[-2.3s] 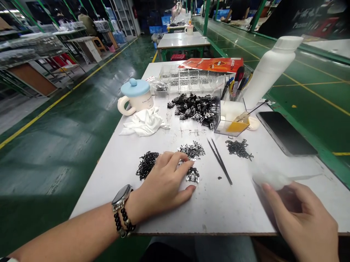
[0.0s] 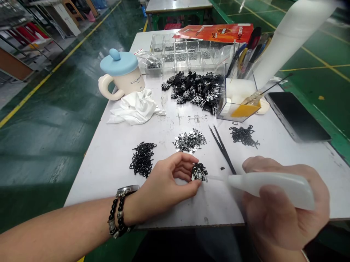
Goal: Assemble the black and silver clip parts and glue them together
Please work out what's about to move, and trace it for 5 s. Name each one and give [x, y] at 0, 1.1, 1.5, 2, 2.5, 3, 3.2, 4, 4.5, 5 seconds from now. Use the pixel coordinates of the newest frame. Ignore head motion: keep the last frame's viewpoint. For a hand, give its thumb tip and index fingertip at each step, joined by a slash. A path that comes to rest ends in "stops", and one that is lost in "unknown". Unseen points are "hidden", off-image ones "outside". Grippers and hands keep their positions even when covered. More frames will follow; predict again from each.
translucent white glue bottle: [272, 187] [275, 190] [274, 190] [274, 191] [278, 190] [276, 189] [278, 190] [242, 143] [173, 128] [161, 118]
black and silver clip: [200, 172] [200, 174] [200, 175] [200, 175] [200, 174] [200, 174] [200, 174] [200, 187] [199, 196] [197, 198]
right hand: [263, 183]/[269, 184] [264, 188]/[273, 188] [261, 187]/[269, 186] [264, 188]/[272, 187] [270, 186]/[274, 185] [271, 188]/[272, 186] [267, 186]/[270, 187] [247, 146]/[255, 151] [167, 121]/[172, 118] [156, 114]/[161, 107]

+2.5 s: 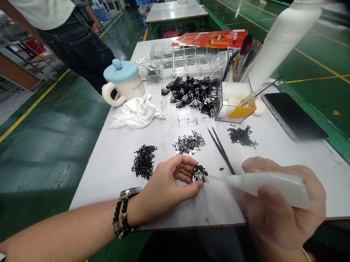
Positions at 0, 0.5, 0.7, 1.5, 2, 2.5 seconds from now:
translucent white glue bottle: [270, 186] [267, 185] [270, 186] [237, 143] [172, 131] [162, 122]
black and silver clip: [200, 174] [199, 174] [200, 174] [199, 187] [199, 195] [197, 198]
right hand: [262, 183]/[266, 181] [264, 184]/[264, 182] [260, 183]/[262, 183] [242, 146]/[250, 150] [167, 124]/[172, 122] [156, 118]/[161, 111]

